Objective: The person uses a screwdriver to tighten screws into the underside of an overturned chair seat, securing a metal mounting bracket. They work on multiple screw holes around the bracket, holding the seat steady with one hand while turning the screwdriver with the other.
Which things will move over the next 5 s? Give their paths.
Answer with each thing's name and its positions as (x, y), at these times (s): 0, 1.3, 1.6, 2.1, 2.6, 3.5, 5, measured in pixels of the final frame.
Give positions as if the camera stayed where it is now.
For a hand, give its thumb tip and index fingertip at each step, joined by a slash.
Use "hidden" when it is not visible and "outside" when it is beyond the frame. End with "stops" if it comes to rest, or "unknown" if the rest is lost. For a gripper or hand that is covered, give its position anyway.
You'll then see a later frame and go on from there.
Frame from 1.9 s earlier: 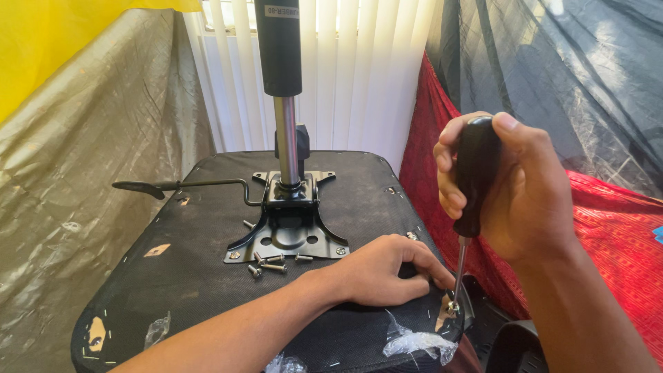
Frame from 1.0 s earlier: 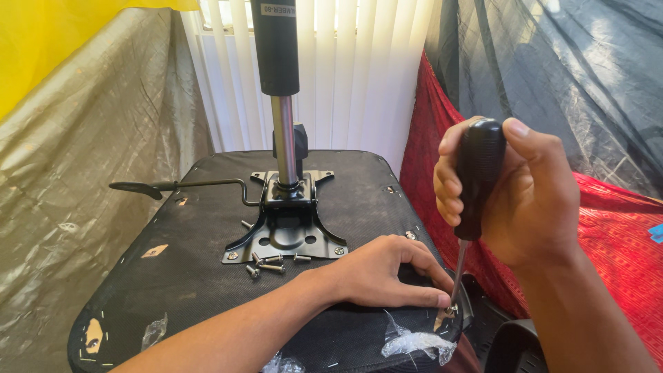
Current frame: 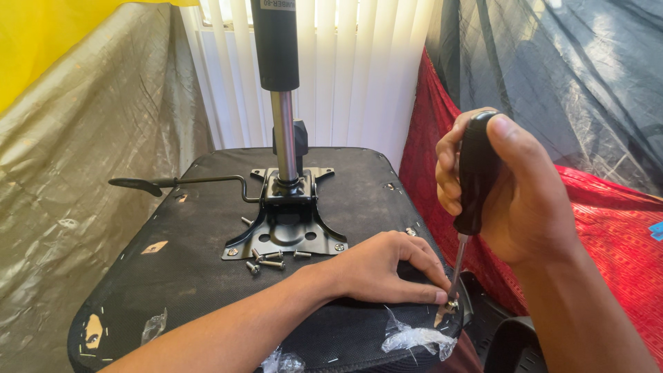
right hand: (502, 118)/(456, 137) (528, 112)/(443, 128) (476, 135)/(473, 127) (499, 119)/(439, 149) (464, 131)/(463, 141) (521, 108)/(444, 138) (445, 138)/(459, 137)

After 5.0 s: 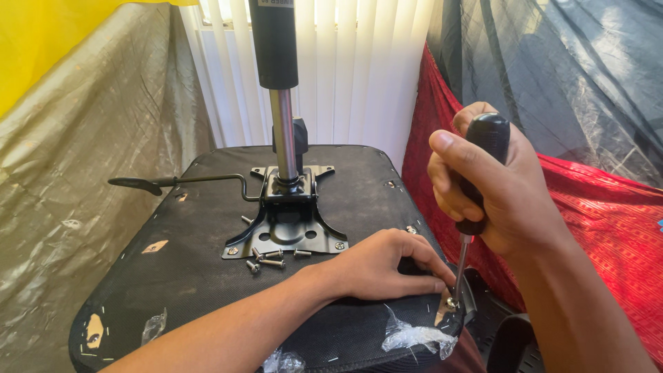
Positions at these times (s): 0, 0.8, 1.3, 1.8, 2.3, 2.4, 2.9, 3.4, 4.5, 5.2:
left hand: (440, 290)/(453, 285) (416, 243)/(426, 239) (401, 233)/(407, 233) (403, 237)/(408, 236) (437, 278)/(448, 276) (442, 286)/(450, 283) (451, 296)/(453, 291) (446, 297)/(448, 293) stops
right hand: (442, 134)/(457, 133) (465, 115)/(458, 139) (499, 114)/(450, 133) (519, 108)/(453, 120) (462, 132)/(470, 128) (470, 125)/(468, 127) (501, 116)/(470, 131) (507, 113)/(457, 132) (516, 106)/(455, 139) (495, 115)/(453, 133)

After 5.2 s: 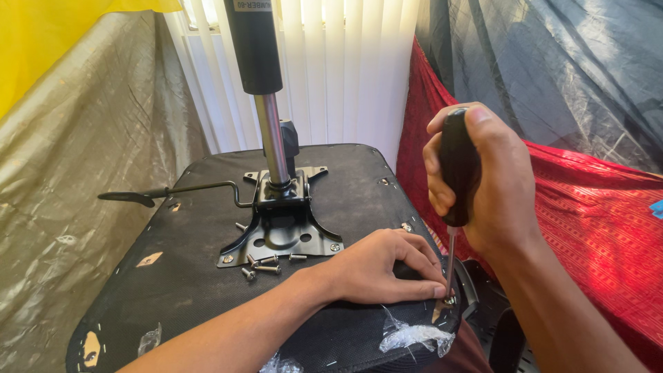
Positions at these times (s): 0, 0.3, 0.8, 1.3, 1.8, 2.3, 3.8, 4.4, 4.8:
black-handled screwdriver: (459, 190) (458, 192) (444, 196) (454, 192) (462, 192) (452, 194) (463, 190) stops
right hand: (480, 110)/(439, 130) (427, 128)/(446, 126) (440, 134)/(428, 138) (480, 105)/(420, 145) (496, 105)/(436, 144) (473, 111)/(420, 138) (471, 120)/(439, 134) (435, 137)/(448, 139) (440, 118)/(439, 130)

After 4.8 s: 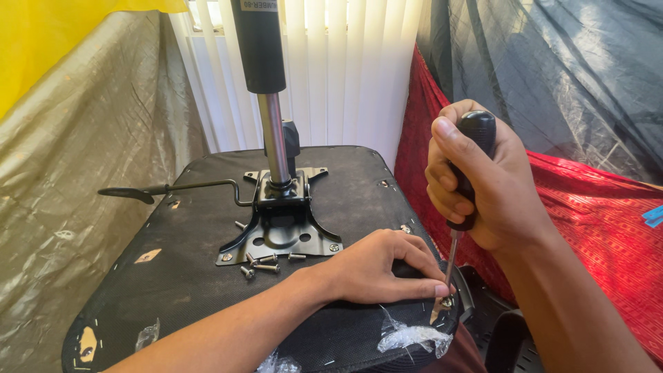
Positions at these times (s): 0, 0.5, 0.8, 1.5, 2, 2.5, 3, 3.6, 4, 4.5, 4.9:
black-handled screwdriver: (466, 193) (469, 195) (457, 197) (451, 198) (459, 196) (456, 199) (447, 194) (451, 195) (451, 199) (447, 198) (454, 196)
left hand: (441, 294)/(446, 290) (441, 297)/(445, 291) (439, 296)/(444, 292) (425, 269)/(441, 265) (384, 232)/(350, 205) (385, 233)/(353, 202) (416, 256)/(424, 250) (438, 286)/(439, 284) (440, 294)/(439, 290) stops
right hand: (443, 122)/(442, 133) (478, 107)/(444, 142) (474, 115)/(435, 148) (467, 122)/(432, 148) (492, 108)/(426, 150) (428, 142)/(447, 144) (462, 126)/(428, 146) (479, 120)/(420, 149) (427, 153)/(442, 153) (452, 132)/(429, 151) (482, 119)/(426, 149)

